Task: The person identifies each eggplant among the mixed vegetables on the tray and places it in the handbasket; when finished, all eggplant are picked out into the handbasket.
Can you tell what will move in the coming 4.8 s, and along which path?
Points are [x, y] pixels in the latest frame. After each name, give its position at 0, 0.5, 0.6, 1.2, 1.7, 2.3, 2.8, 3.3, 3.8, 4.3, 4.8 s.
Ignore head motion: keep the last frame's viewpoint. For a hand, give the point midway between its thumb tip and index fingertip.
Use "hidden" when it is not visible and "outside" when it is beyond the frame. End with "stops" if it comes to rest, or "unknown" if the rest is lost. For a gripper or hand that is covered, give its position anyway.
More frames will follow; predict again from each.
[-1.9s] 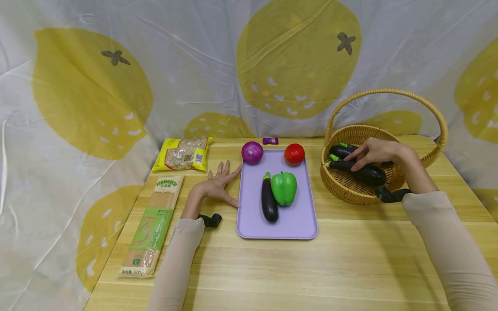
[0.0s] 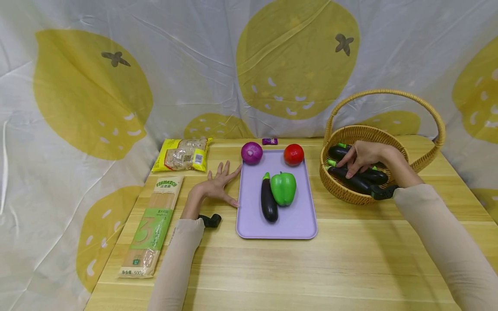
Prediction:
dark purple eggplant with green stem: [268, 199] [268, 199] [268, 199] [268, 199] [268, 199] [267, 198] [266, 199] [263, 202] [277, 186] [318, 155] [344, 153]
right hand: [337, 172] [331, 162] [323, 159] [279, 191] [262, 208] [259, 203] [258, 206] [262, 208] [282, 192] [324, 157] [354, 150]

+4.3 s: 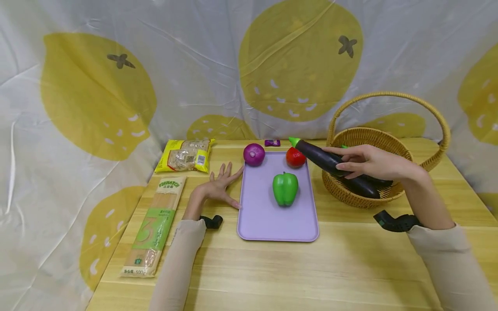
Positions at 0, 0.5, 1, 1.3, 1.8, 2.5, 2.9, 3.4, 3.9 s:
dark purple eggplant with green stem: [320, 157] [346, 155] [364, 158] [365, 157] stops
right hand: [326, 159] [357, 153] [373, 155] [373, 155] [371, 150] [363, 149] stops

